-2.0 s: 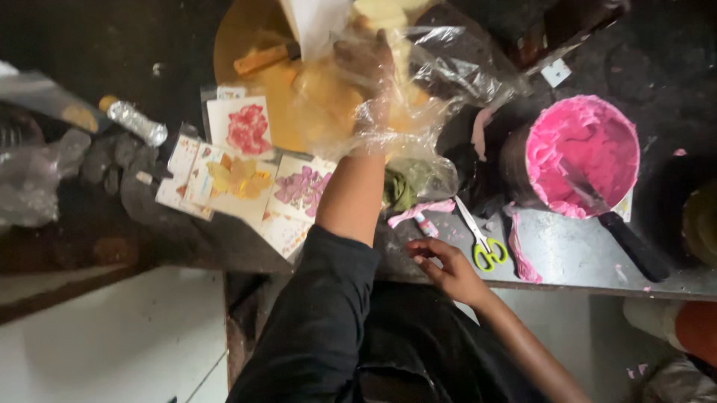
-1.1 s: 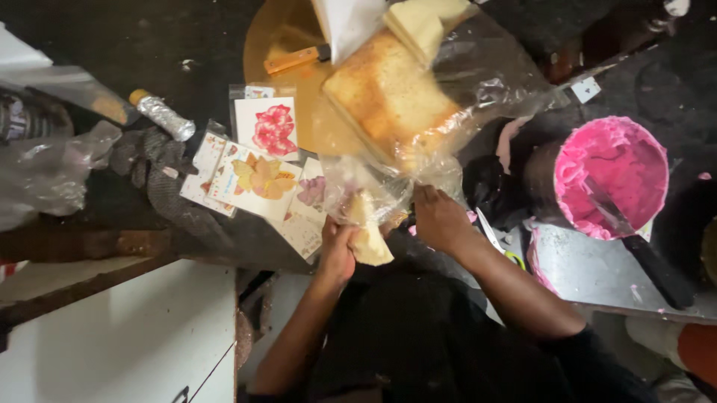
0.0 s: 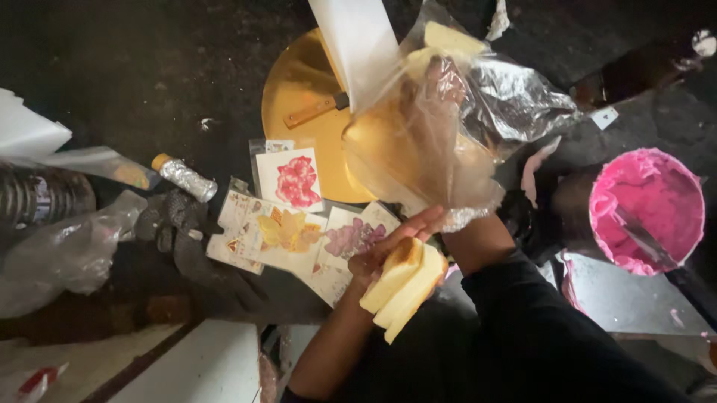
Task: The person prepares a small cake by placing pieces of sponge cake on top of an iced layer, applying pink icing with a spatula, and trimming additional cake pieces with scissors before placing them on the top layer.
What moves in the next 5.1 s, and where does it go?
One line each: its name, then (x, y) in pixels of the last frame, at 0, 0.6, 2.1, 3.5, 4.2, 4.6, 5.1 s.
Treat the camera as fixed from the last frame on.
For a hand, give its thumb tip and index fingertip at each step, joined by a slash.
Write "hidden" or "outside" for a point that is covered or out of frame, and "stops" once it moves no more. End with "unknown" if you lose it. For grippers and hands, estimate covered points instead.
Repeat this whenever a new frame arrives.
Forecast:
clear plastic bag of sponge cake: (448, 123) (466, 138) (528, 120) (495, 143) (435, 146) (471, 139) (429, 153)
thick stack of half-round sponge slices: (403, 285) (414, 303) (460, 272) (447, 298) (378, 304) (417, 243) (396, 281)
loose bunch of pale sponge slices: hidden hidden hidden hidden (408, 104) (450, 149) (454, 247)
left hand: (372, 274)/(432, 212) (387, 295)/(427, 246) (433, 250)/(512, 219) (444, 255)/(499, 240) (353, 294)/(407, 246) (397, 229)/(425, 229) (376, 261)/(425, 230)
right hand: (403, 89)/(411, 70) (440, 104)/(452, 82) (467, 126)/(487, 103) (482, 61)/(510, 35) (389, 146)/(392, 86) (437, 171)/(456, 130) (459, 237)/(439, 215)

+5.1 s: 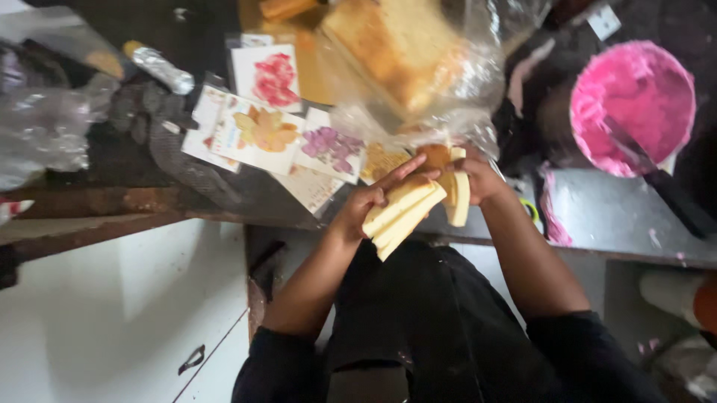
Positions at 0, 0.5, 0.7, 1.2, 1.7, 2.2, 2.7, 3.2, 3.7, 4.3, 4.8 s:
thick stack of half-round sponge slices: (401, 213) (505, 287) (562, 328) outside outside outside stops
loose bunch of pale sponge slices: (455, 188) (531, 312) (577, 366) outside outside outside outside stops
golden half-round sponge slice: (437, 165) (522, 288) (574, 336) outside outside outside outside outside outside outside outside
left hand: (379, 198)/(420, 159) (494, 276)/(528, 255) (556, 315)/(586, 305) outside outside outside outside outside outside outside outside
right hand: (455, 167)/(432, 152) (549, 296)/(516, 266) (611, 351)/(574, 313) outside outside outside outside outside outside outside outside

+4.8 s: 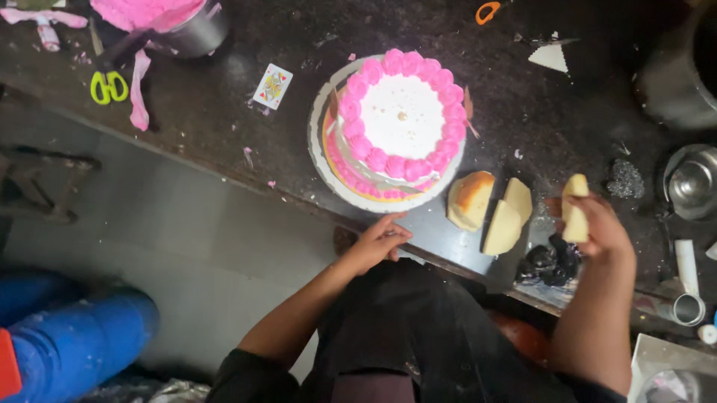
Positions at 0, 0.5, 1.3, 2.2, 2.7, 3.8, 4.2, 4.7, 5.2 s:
thick stack of half-round sponge slices: (470, 199) (470, 199) (470, 199) (470, 199) (485, 199) (488, 209) stops
golden half-round sponge slice: (575, 208) (431, 139) (402, 106) (457, 126) stops
dark-edged half-round sponge slice: (474, 196) (474, 196) (474, 196) (474, 196) (508, 185) outside outside (684, 214) (434, 147)
pink and white iced cake on turntable: (394, 129) (375, 125) (368, 123) (394, 131) (394, 131) (394, 131) (394, 131) (394, 131) (416, 154)
left hand: (404, 239)/(408, 219) (338, 208)/(343, 194) (343, 220)/(349, 196) (428, 250)/(440, 239) (501, 203)/(489, 170) (526, 233)/(526, 205) (503, 235)/(502, 221) (376, 224)/(363, 212) (362, 214)/(361, 200)
right hand: (574, 196)/(566, 190) (414, 165)/(428, 111) (393, 114)/(397, 69) (483, 241)/(526, 206) (548, 214)/(548, 193) (696, 93)/(710, 77) outside (682, 202)/(695, 182) (437, 147)/(443, 88)

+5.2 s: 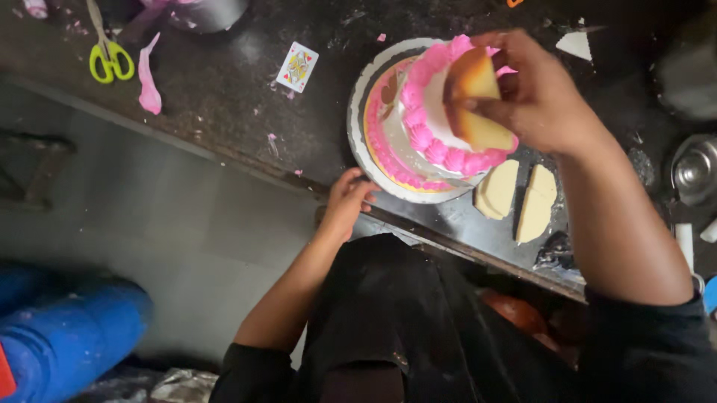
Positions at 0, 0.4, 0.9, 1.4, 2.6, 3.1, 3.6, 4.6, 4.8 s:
dark-edged half-round sponge slice: (476, 98) (441, 101) (436, 87) (439, 86) outside stops
pink and white iced cake on turntable: (435, 116) (420, 112) (425, 100) (429, 100) outside stops
metal pot of pink icing: (202, 11) (202, 11) (202, 11) (202, 11) (202, 11) (202, 11) (202, 11) outside outside
black-handled icing spatula: (143, 20) (143, 20) (143, 20) (143, 20) (143, 20) hidden hidden (181, 29) (220, 25)
left hand: (370, 184)/(367, 171) (374, 188)/(374, 177) (359, 185)/(352, 163) (358, 187)/(349, 163) (361, 192)/(347, 164) (362, 206)/(338, 180) (235, 208)/(222, 188) outside outside
right hand: (473, 102)/(484, 36) (452, 108)/(455, 55) (469, 120)/(457, 81) (472, 132)/(448, 103) (588, 237)/(574, 233) (471, 232)/(465, 218) (294, 192)/(278, 171) (180, 63)/(194, 19) (221, 39)/(228, 23)

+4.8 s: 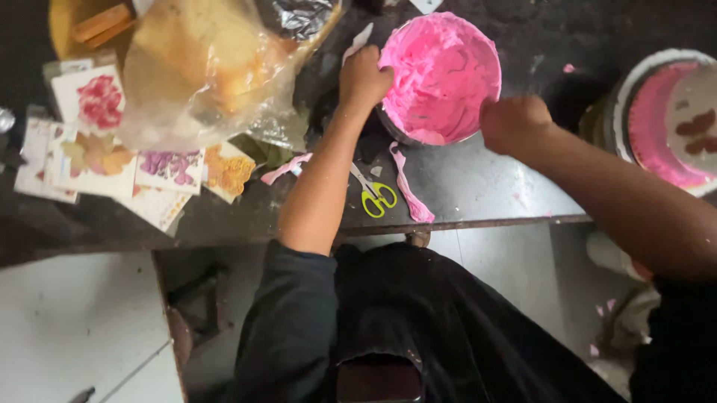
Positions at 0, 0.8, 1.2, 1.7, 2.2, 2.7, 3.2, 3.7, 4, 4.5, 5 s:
metal pot of pink icing: (439, 78) (384, 110) (385, 108) (386, 118) (382, 116) (389, 120) (412, 126) (430, 150) (397, 130) (404, 121) (417, 113)
black-handled icing spatula: (493, 118) (414, 199) (463, 141) (411, 188) (396, 210) (465, 158) (425, 172) (469, 175) (493, 135) (431, 181) (459, 161)
left hand: (392, 67)/(381, 64) (389, 85)/(396, 72) (418, 83)/(412, 62) (414, 90)/(411, 64) (417, 97)/(410, 67) (422, 104)/(416, 76) (403, 97)/(399, 74) (392, 118)/(385, 112) (415, 92)/(420, 87) (431, 95)/(430, 86) (461, 97)/(459, 79)
right hand: (490, 129)/(488, 111) (407, 183)/(398, 155) (443, 137)/(436, 110) (431, 131)/(435, 136) (400, 194)/(401, 190) (445, 144)/(448, 139) (411, 168)/(394, 139) (453, 176)/(440, 157) (464, 137)/(451, 107) (415, 185)/(403, 175) (433, 162)/(439, 161)

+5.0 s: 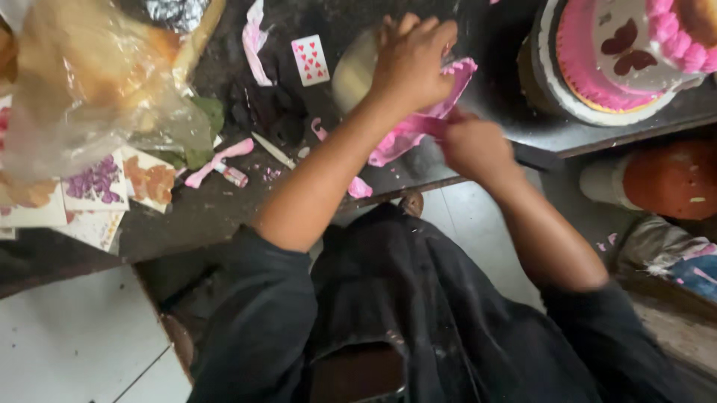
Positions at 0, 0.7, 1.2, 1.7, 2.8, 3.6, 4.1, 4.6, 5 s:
pink and white iced cake on turntable: (633, 45) (633, 45) (633, 45) (633, 45) (633, 45) (633, 45) outside outside outside
metal pot of pink icing: (406, 101) (414, 105) (411, 108) (408, 94) (417, 91) (375, 92) stops
black-handled icing spatula: (465, 134) (459, 158) (445, 161) (445, 185) (460, 173) outside outside outside outside
left hand: (449, 68)/(442, 50) (462, 79)/(447, 64) (447, 71)/(437, 53) (424, 47)/(415, 39) (432, 44)/(441, 35) (508, 132)/(505, 116) (541, 108)/(538, 111) (534, 107)/(543, 117) (530, 106)/(548, 109)
right hand: (438, 141)/(444, 138) (437, 160)/(422, 151) (439, 170)/(434, 149) (447, 200)/(444, 180) (469, 182)/(456, 177) outside outside outside outside

